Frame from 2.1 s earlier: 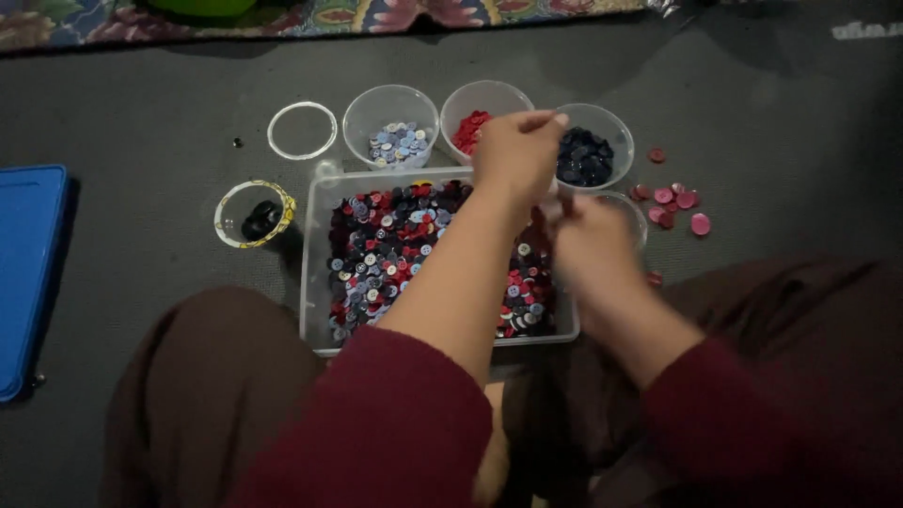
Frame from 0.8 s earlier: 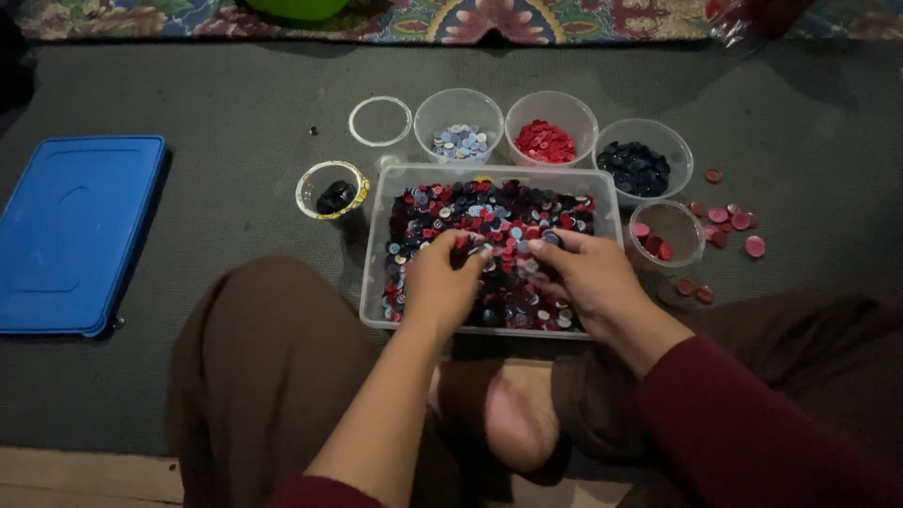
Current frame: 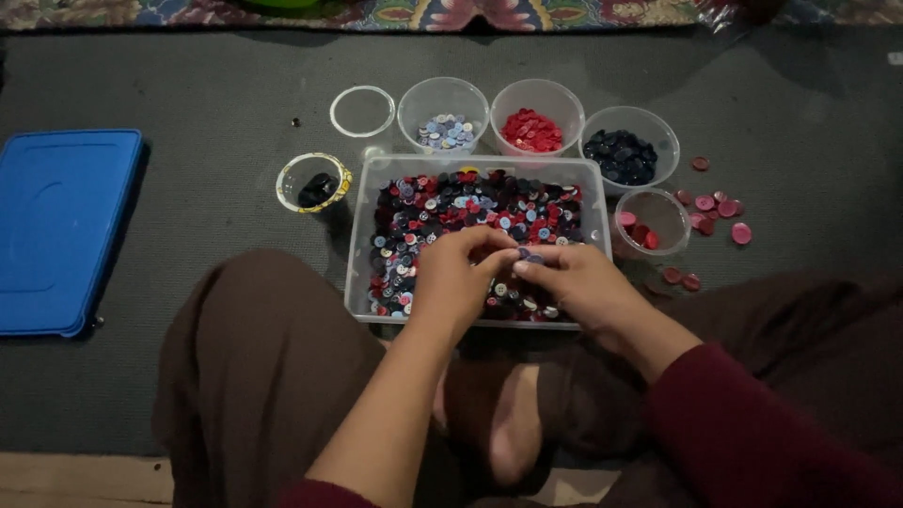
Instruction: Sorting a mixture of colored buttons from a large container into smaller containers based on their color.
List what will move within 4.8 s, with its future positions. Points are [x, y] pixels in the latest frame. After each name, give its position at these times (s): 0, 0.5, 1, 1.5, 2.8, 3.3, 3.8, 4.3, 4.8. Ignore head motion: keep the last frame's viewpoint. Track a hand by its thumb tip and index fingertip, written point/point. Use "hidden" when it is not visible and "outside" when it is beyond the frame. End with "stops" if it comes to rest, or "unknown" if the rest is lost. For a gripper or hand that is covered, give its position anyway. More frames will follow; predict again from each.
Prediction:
small bunch of mixed buttons: [525, 255] [517, 238] [525, 254] [525, 261] [536, 260] [530, 259] [531, 253] hidden hidden
left hand: [515, 261]/[518, 250] [513, 242]/[508, 236] [522, 257]/[513, 243] [520, 269]/[521, 265] [539, 281]/[533, 260] [515, 262]/[526, 252] [525, 264]/[523, 263] [455, 134]/[442, 140] [499, 279]/[498, 275]
right hand: [518, 270]/[512, 254] [519, 255]/[523, 238] [531, 253]/[533, 240] [533, 271]/[531, 258] [553, 263]/[549, 215] [548, 259]/[549, 226] [540, 259]/[543, 234] [546, 249]/[543, 237] [642, 143]/[629, 139]

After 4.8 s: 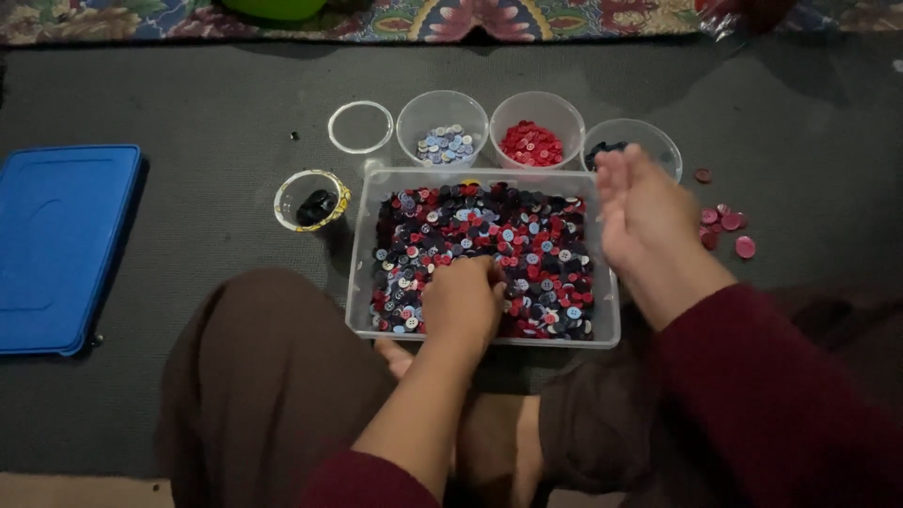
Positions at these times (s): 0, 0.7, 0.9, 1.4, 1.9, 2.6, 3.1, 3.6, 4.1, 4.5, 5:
few dark buttons: hidden hidden [517, 293] [530, 256] [533, 257] [527, 258] [528, 266] hidden hidden hidden hidden
left hand: [500, 291]/[498, 287] [497, 312]/[490, 295] [507, 305]/[506, 296] [495, 275]/[495, 264] [529, 272]/[523, 260] [515, 267]/[515, 259] [523, 276]/[521, 267] [507, 292]/[502, 277] [492, 305]/[490, 298] [487, 308]/[459, 281] [503, 275]/[497, 261]
right hand: [642, 155]/[628, 150] [528, 320]/[528, 304] [524, 312]/[523, 300] [545, 256]/[547, 246] [538, 264]/[540, 250] [544, 253]/[540, 243] [532, 278]/[531, 263] [536, 266]/[539, 253] [605, 168]/[606, 174] [518, 312]/[525, 280] [505, 295]/[509, 272]

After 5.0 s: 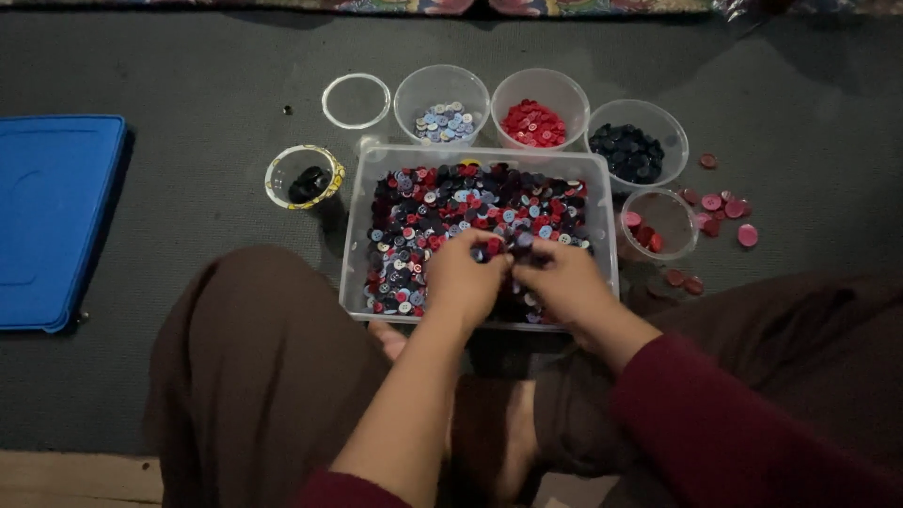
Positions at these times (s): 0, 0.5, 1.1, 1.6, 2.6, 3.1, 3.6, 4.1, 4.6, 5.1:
pinch of dark and red buttons: [516, 247] [511, 235] [529, 236] [535, 247] [527, 248] [540, 246] [527, 247] [641, 152] hidden hidden
left hand: [504, 261]/[498, 246] [499, 254]/[502, 234] [521, 251]/[520, 229] [534, 258]/[527, 249] [520, 250]/[509, 241] [530, 255]/[524, 246] [523, 260]/[525, 251] [485, 276]/[453, 238] [481, 257]/[469, 241] [480, 238]/[482, 227]
right hand: [505, 281]/[509, 258] [518, 239]/[516, 227] [527, 234]/[520, 231] [527, 277]/[516, 261] [558, 248]/[537, 241] [551, 255]/[546, 226] [530, 262]/[533, 237] [622, 162]/[631, 126] [526, 246]/[522, 232] [530, 250]/[529, 240]

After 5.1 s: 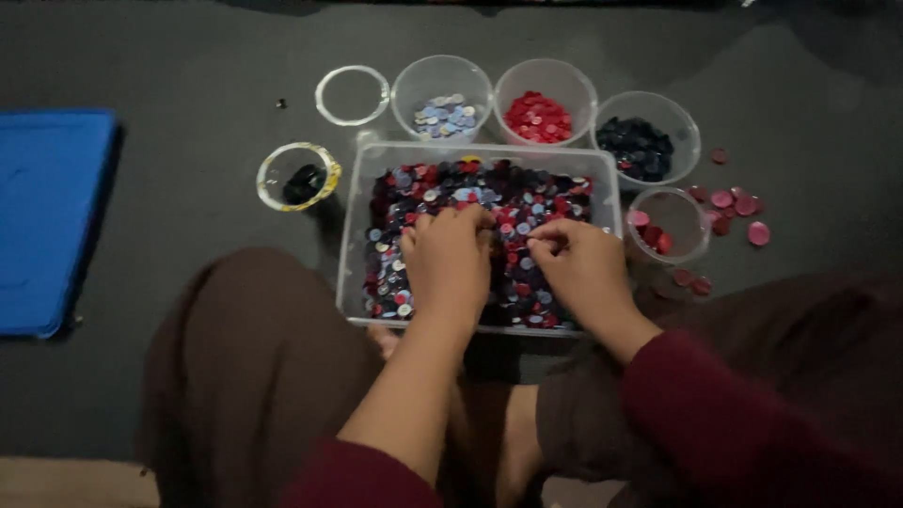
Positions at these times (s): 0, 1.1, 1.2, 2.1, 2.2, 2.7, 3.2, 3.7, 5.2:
left hand: [486, 240]/[488, 229] [621, 152]/[616, 148] [625, 153]/[618, 144] [555, 207]/[549, 199] [551, 208]/[547, 199] [545, 214]/[539, 207] [537, 235]/[531, 226] [502, 279]/[493, 259] [542, 243]/[533, 233]
right hand: [537, 252]/[537, 242] [598, 253]/[601, 243] [580, 262]/[582, 265] [642, 182]/[640, 172] [645, 178]/[643, 170] [634, 177]/[648, 177] [643, 158]/[646, 159] [524, 263]/[525, 253] [563, 240]/[558, 233]

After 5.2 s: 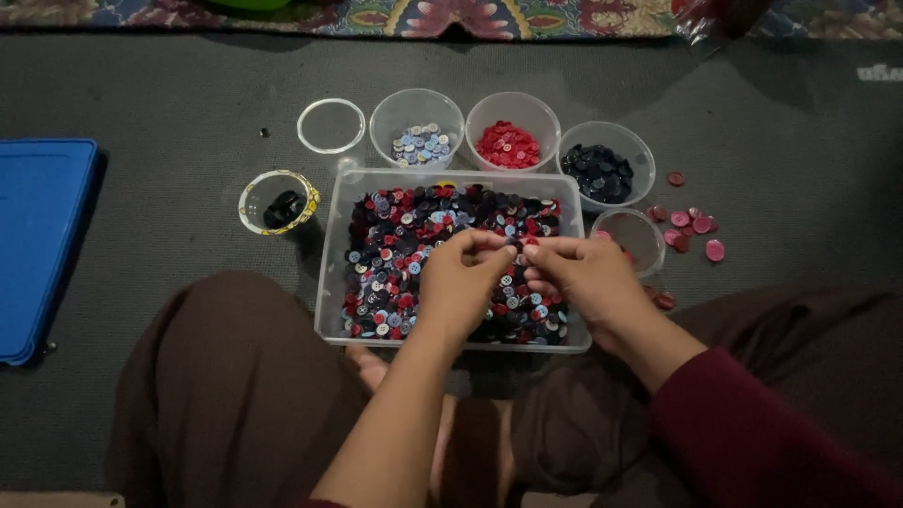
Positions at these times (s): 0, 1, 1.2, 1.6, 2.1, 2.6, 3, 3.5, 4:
left hand: [512, 255]/[504, 246] [471, 262]/[470, 262] [507, 217]/[507, 211] [510, 239]/[502, 226] [487, 271]/[492, 265] [514, 254]/[514, 243] [520, 247]/[520, 235] [478, 258]/[480, 250] [498, 266]/[498, 257]
right hand: [531, 250]/[527, 245] [530, 192]/[521, 202] [517, 276]/[509, 270] [527, 283]/[527, 263] [517, 275]/[512, 264] [536, 249]/[539, 222] [535, 247]/[539, 216] [481, 177]/[485, 170] [504, 264]/[499, 251]

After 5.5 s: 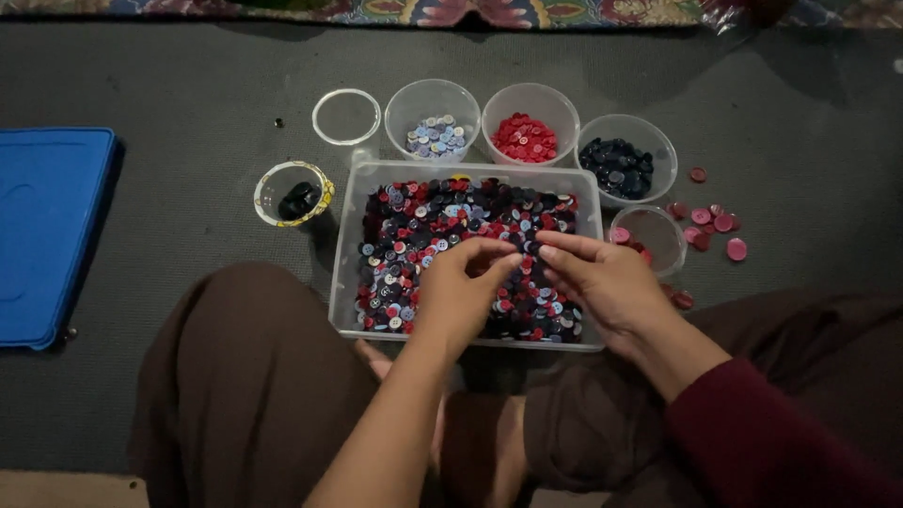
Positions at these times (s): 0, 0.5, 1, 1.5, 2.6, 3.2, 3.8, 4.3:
left hand: [516, 263]/[514, 252] [521, 256]/[516, 247] [525, 265]/[523, 251] [515, 275]/[515, 261] [482, 300]/[482, 294] [514, 269]/[508, 253] [524, 261]/[515, 248] [528, 274]/[530, 258]
right hand: [544, 253]/[543, 235] [549, 250]/[546, 231] [544, 254]/[544, 234] [527, 278]/[524, 259] [516, 306]/[516, 291] [531, 248]/[528, 240] [549, 237]/[536, 232] [545, 248]/[538, 244]

